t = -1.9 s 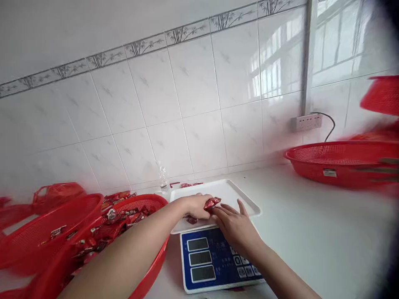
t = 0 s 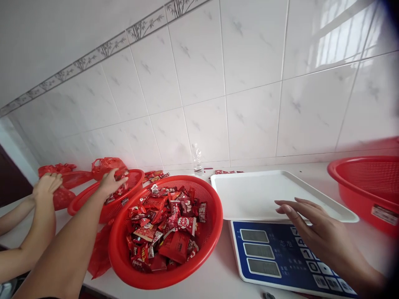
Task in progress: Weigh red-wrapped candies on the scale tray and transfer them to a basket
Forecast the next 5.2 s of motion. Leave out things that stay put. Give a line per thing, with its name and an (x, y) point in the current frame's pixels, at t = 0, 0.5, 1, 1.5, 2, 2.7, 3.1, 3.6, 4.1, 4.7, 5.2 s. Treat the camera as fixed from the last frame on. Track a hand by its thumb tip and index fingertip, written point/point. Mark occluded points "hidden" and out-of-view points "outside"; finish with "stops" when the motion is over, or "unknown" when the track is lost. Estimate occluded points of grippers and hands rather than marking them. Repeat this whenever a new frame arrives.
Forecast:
large red candy packet: (175, 247) (175, 247) (175, 247) (175, 247) (175, 247) (175, 247) (163, 239) (204, 177) (258, 201) (254, 203) (254, 203)
small bunch of red candies: hidden hidden (202, 210) (231, 191) stops
left hand: (127, 178)/(120, 171) (198, 241)/(205, 217) (201, 212)/(204, 213) (222, 170)/(220, 174) (192, 212)/(199, 212) (190, 247)/(192, 222) (171, 240)/(193, 209) (211, 184)/(210, 173) (264, 209)/(255, 187) unknown

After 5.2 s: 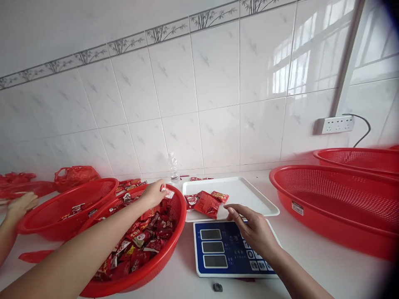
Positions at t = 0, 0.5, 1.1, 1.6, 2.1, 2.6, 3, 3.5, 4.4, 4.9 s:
large red candy packet: (207, 205) (207, 205) (207, 205) (207, 204) (210, 192) (303, 185) (361, 218) stops
small bunch of red candies: (194, 199) (194, 199) (194, 199) (194, 199) (194, 199) (194, 199) (194, 199) (193, 195) (262, 171) (294, 188)
red and white wrapped candy: (168, 193) (198, 195) (194, 190) (194, 190) (194, 190) (194, 190) (194, 190) hidden hidden hidden
left hand: (167, 191)/(164, 192) (206, 197)/(203, 200) (230, 262)/(237, 261) (218, 257)/(223, 250) (219, 257)/(226, 251) (220, 255)/(227, 255) (218, 251)/(225, 252) (220, 252)/(225, 255) (221, 250)/(224, 257) (219, 247)/(222, 255)
right hand: (230, 209)/(225, 213) (231, 208)/(226, 211) (219, 205)/(217, 195) (200, 202)/(205, 189) (207, 182)/(209, 179) (297, 174)/(306, 166) (214, 185)/(218, 174) (191, 201)/(189, 194) (260, 172)/(259, 171) (268, 187)/(266, 180)

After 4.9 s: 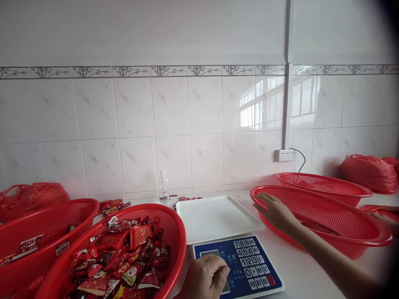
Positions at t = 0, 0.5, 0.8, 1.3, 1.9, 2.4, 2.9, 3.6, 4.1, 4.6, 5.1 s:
small bunch of red candies: (271, 205) (298, 222) stops
few red-wrapped candies: hidden hidden hidden hidden (164, 248) (158, 239) (181, 202) (210, 223) stops
red and white wrapped candy: hidden hidden hidden hidden hidden hidden hidden (214, 214) (222, 215) (223, 215) (191, 204)
left hand: (224, 267)/(227, 277) (221, 262)/(225, 270) (212, 251)/(216, 251) unknown
right hand: (254, 204)/(251, 198) (219, 226)/(215, 218) (224, 225)/(219, 220) (225, 224)/(219, 221) (227, 223)/(220, 221) (227, 223)/(220, 221) (235, 223)/(251, 201) (230, 224)/(232, 203) (228, 222)/(228, 205) stops

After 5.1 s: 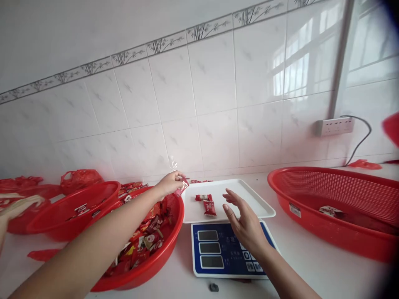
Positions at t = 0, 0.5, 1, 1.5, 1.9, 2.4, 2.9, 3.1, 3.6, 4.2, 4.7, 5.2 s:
red and yellow wrapped candies: hidden hidden hidden (158, 226) (173, 189) (198, 208) (198, 208) (198, 208) (198, 208) (211, 202) (201, 205) (201, 205)
red and white wrapped candy: hidden hidden hidden hidden hidden hidden hidden (163, 220) (176, 194) (185, 197) (193, 200) (193, 200)
right hand: (226, 206)/(226, 190) (224, 206)/(224, 192) (223, 207)/(224, 193) (223, 207)/(222, 195) (223, 207)/(223, 194) (224, 206)/(223, 193) (222, 207)/(222, 195) (222, 207)/(222, 196) (223, 206)/(221, 195) (224, 206)/(222, 194) (225, 206)/(221, 196) (220, 211)/(216, 201)

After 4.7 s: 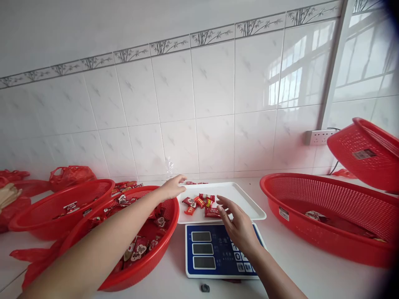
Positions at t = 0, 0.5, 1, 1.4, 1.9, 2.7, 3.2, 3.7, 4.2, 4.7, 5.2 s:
few red-wrapped candies: (211, 209) (211, 209) (212, 203) (209, 196) (199, 194) (200, 185) (266, 203) (264, 203) (286, 207) (312, 212) (312, 212)
red and yellow wrapped candies: (195, 206) (195, 206) (195, 206) (195, 206) (195, 206) (195, 206) (195, 206) (199, 204) (204, 203) (194, 205) (210, 192)
left hand: (184, 191)/(188, 182) (175, 198)/(177, 195) (222, 213)/(215, 195) (213, 201)/(209, 196) (204, 201)/(198, 198) (208, 188)/(208, 179) (265, 195)/(257, 188) (236, 190)/(232, 179) (197, 218)/(198, 206) (173, 203)/(181, 189) (150, 253)/(161, 238)
right hand: (219, 207)/(216, 198) (214, 212)/(211, 202) (219, 208)/(215, 200) (220, 206)/(216, 200) (219, 206)/(215, 200) (222, 203)/(220, 193) (267, 190)/(250, 187) (277, 187)/(269, 186) (275, 181)/(286, 170) (188, 209)/(187, 202) (203, 194)/(211, 196)

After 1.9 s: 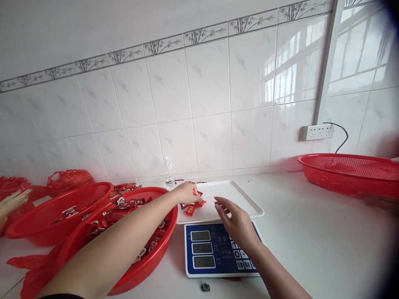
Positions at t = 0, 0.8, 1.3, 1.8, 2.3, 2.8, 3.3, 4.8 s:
few red-wrapped candies: (196, 194) (198, 185) (263, 200) (261, 200) (288, 203) (314, 207) stops
red and yellow wrapped candies: (193, 208) (193, 208) (193, 208) (198, 205) (203, 202) (193, 205) (208, 191) hidden
red candy with white edge: hidden hidden hidden hidden hidden hidden (151, 239) (163, 201)
left hand: (202, 200)/(196, 197) (206, 187)/(206, 178) (263, 192)/(254, 186) (233, 188)/(229, 178) (196, 217)/(197, 206) (171, 204)/(179, 189) (150, 255)/(160, 240) (170, 193)/(171, 190)
right hand: (217, 205)/(214, 199) (220, 202)/(218, 191) (264, 187)/(247, 185) (274, 184)/(266, 183) (272, 177)/(283, 166) (187, 210)/(186, 203) (201, 193)/(210, 195) (200, 210)/(196, 205)

